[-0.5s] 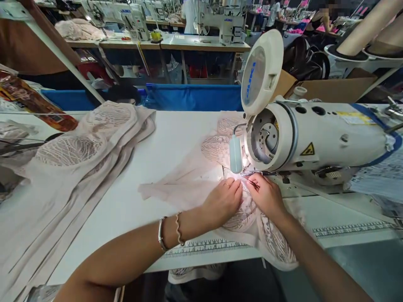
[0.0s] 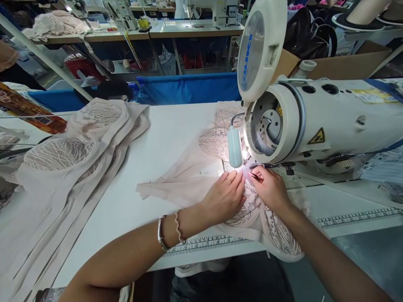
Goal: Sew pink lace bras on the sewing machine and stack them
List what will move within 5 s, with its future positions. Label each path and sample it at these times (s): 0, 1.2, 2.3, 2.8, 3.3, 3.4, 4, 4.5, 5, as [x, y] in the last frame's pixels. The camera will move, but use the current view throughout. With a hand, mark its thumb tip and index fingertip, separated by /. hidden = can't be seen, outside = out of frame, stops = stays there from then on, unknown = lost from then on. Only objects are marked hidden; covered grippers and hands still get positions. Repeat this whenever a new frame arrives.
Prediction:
pink lace bra: [252, 215] [255, 219] [256, 218] [247, 208] [249, 206] [250, 206] [251, 201] [250, 198] [253, 195]
small thread snips: [256, 177] [250, 186] [253, 187] [253, 180] [268, 196] [266, 193] [261, 188] [259, 185] [264, 184]
left hand: [248, 195]/[246, 178] [249, 198]/[246, 175] [241, 196]/[246, 191] [243, 191]/[237, 186] [246, 196]/[249, 189] [247, 196]/[248, 190] [250, 203]/[245, 181] [250, 202]/[243, 177] [250, 197]/[243, 178]
right hand: [251, 174]/[253, 179] [256, 181]/[245, 172] [259, 182]/[245, 173] [259, 178]/[250, 178] [263, 189]/[260, 189] [264, 187]/[252, 176] [265, 184]/[246, 172] [264, 183]/[243, 173] [264, 182]/[253, 175]

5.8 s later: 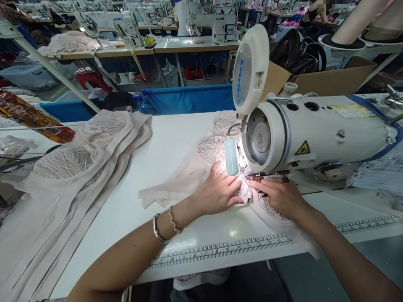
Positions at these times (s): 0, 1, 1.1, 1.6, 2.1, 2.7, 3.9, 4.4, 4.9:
pink lace bra: [211, 148] [174, 136] [169, 135] [164, 136] [179, 190] outside outside outside outside
small thread snips: [262, 194] [239, 233] [221, 215] [197, 164] [226, 207] outside outside outside outside
right hand: [269, 190]/[247, 183] [226, 225]/[223, 239] [212, 206]/[211, 227] [199, 145]/[200, 157] [211, 205]/[205, 218] outside outside outside outside

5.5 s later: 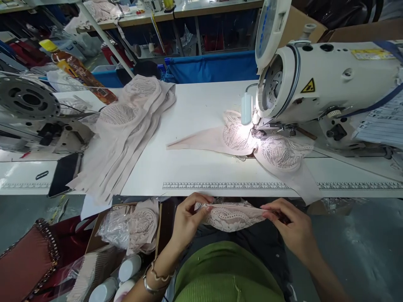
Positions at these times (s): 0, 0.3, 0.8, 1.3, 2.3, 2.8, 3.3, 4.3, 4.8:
pink lace bra: [234, 216] [232, 216] [234, 221] [248, 228] [248, 222] [247, 222] [249, 223] [246, 217] [236, 214]
small thread snips: [283, 218] [284, 218] [290, 219] [271, 229] [275, 222] [285, 217] [272, 215] [315, 230] [294, 211]
left hand: [212, 204]/[209, 207] [213, 203]/[208, 206] [213, 207]/[210, 208] [252, 229]/[250, 233] [249, 216]/[247, 223] [252, 211]/[245, 219] [252, 212]/[249, 219] [212, 212]/[216, 212] [211, 206]/[207, 208]
right hand: [264, 210]/[263, 211] [264, 211]/[262, 212] [270, 213]/[274, 222] [253, 223]/[256, 233] [258, 213]/[264, 222] [271, 204]/[264, 215] [255, 207]/[255, 216] [289, 213]/[282, 214] [273, 205]/[271, 204]

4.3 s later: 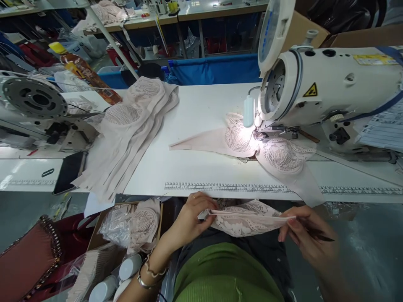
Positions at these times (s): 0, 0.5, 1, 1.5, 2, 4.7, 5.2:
pink lace bra: [247, 219] [236, 216] [236, 212] [244, 218] [245, 214] [226, 202] [226, 202]
small thread snips: [317, 234] [295, 214] [297, 209] [310, 217] [275, 222] [274, 215] [281, 144]
left hand: [213, 213]/[217, 213] [212, 207]/[208, 209] [209, 204]/[206, 206] [218, 211]/[221, 207] [249, 216]/[248, 224] [243, 223]/[243, 222] [247, 150]/[246, 156]
right hand: [290, 216]/[283, 217] [274, 207]/[272, 206] [272, 203]/[269, 208] [278, 215]/[279, 222] [258, 216]/[260, 225] [272, 195]/[262, 194] [273, 140]/[273, 141]

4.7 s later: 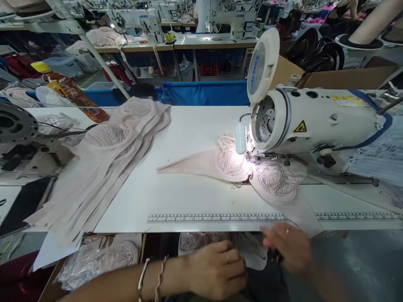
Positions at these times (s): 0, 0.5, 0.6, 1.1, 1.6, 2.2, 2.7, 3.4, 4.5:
pink lace bra: [252, 172] [252, 174] [252, 174] [250, 172] [250, 170] [253, 173] [249, 175] [238, 168] [230, 165]
small thread snips: [275, 253] [273, 166] [271, 170] [265, 177] [261, 177] [263, 173] [261, 177] [262, 177] [263, 180]
left hand: [241, 264]/[240, 262] [240, 174]/[239, 180] [240, 173]/[240, 180] [234, 169]/[241, 170] [234, 162]/[239, 168] [253, 183]/[247, 169] [239, 171]/[245, 167] [245, 175]/[249, 172] [238, 166]/[243, 170]
right hand: [270, 228]/[259, 226] [265, 162]/[265, 163] [267, 166]/[262, 164] [268, 174]/[250, 166] [265, 174]/[251, 166] [266, 171]/[253, 166] [269, 175]/[250, 166] [267, 173]/[249, 167] [269, 171]/[249, 168]

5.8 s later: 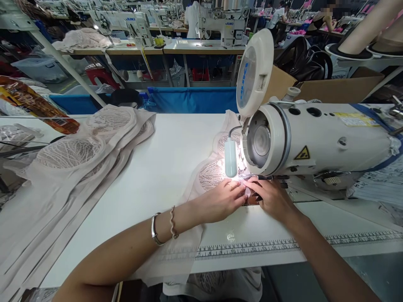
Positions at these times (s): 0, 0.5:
left hand: [238, 200]/[246, 197] [230, 186]/[239, 189]
right hand: [257, 189]/[241, 182] [266, 193]/[243, 187]

